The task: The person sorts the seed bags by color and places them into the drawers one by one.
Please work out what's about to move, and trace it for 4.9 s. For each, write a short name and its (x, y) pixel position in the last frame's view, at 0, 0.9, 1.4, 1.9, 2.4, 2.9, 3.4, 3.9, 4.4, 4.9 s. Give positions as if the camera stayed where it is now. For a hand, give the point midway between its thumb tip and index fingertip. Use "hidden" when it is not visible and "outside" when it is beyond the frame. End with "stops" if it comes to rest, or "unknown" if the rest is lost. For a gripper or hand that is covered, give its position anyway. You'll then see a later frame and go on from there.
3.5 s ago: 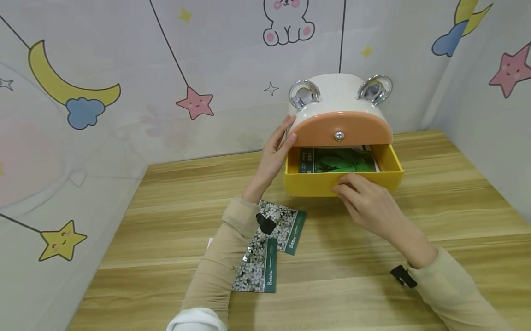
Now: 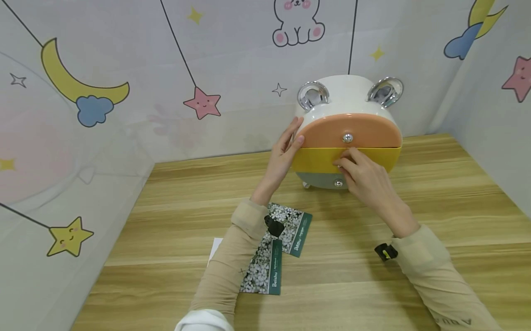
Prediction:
gray-green drawer: (331, 181) (331, 181) (331, 181) (331, 181) (331, 181) (331, 181) (337, 181) (339, 180) (339, 182) (342, 183)
left hand: (297, 129) (297, 129) (297, 131) (292, 144) stops
right hand: (331, 167) (331, 167) (331, 168) (331, 173) (329, 183) (329, 187) (331, 186) (330, 187) (329, 190) (328, 194)

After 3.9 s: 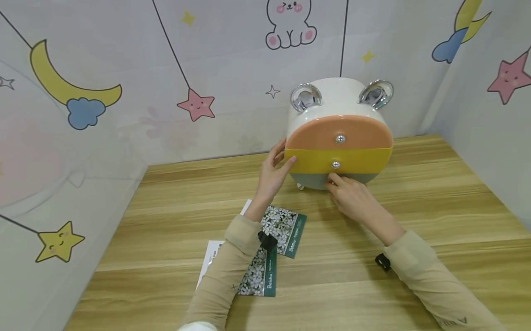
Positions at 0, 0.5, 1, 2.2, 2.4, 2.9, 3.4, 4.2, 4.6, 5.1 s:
gray-green drawer: (332, 181) (333, 183) (335, 184) (338, 192) (338, 193) (339, 196) stops
right hand: (323, 188) (323, 191) (322, 195) (324, 211) (324, 211) (326, 221) (325, 227) (325, 231) (319, 236) (307, 242)

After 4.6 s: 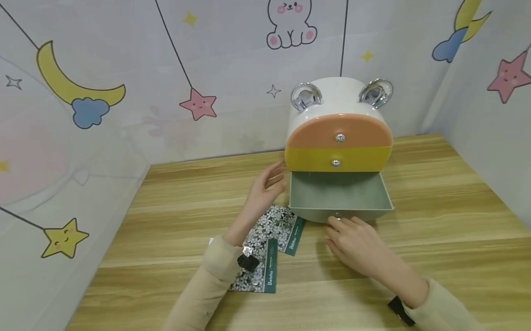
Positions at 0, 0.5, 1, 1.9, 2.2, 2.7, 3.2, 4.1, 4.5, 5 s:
white flower seed packet: (255, 269) (255, 269) (255, 269) (255, 269) (255, 269) (250, 259) (249, 259) (247, 258) (246, 255) (247, 247)
left hand: (279, 172) (274, 190) (272, 231) (248, 265) (248, 273) (242, 272) (239, 270) (237, 270) (232, 269) (229, 258)
right hand: (319, 234) (307, 240) (294, 242) (269, 261) (262, 269) (259, 270) (259, 270) (263, 273) (262, 271) (261, 257)

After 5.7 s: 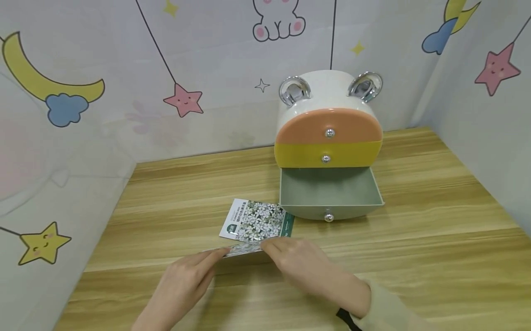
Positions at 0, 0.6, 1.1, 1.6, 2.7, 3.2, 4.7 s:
white flower seed packet: (241, 247) (260, 247) (279, 247) (297, 247) (323, 221) (329, 216) (328, 198)
left hand: (218, 253) (237, 254) (256, 257) (274, 257) (292, 226) (293, 220) (304, 206)
right hand: (265, 248) (288, 245) (310, 243) (331, 247) (364, 230) (370, 224) (355, 206)

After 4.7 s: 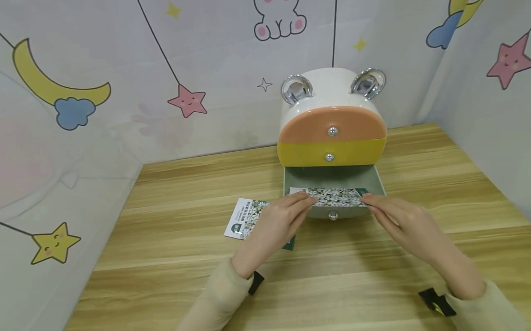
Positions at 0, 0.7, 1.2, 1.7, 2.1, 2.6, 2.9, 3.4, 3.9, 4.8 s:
white flower seed packet: (331, 197) (331, 190) (330, 184) stops
left hand: (308, 205) (311, 197) (311, 191) (310, 189) (308, 189) (307, 190) (308, 190) (311, 196) (299, 205) (279, 227)
right hand: (359, 204) (358, 197) (356, 191) (354, 190) (354, 189) (354, 189) (353, 190) (346, 193) (333, 204) (299, 234)

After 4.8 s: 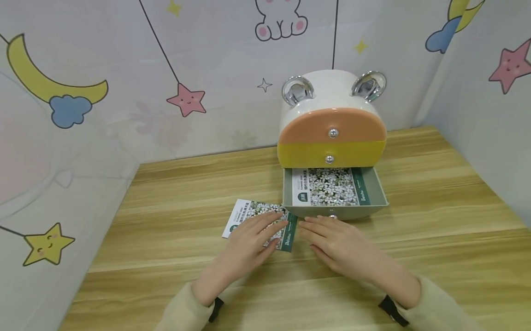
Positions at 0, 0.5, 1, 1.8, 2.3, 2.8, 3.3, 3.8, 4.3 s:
left hand: (278, 229) (270, 235) (262, 234) (255, 232) (256, 231) (256, 230) (255, 229) (252, 229) (248, 228)
right hand: (299, 237) (288, 238) (279, 240) (274, 235) (277, 232) (282, 240) (279, 234) (278, 232) (279, 229)

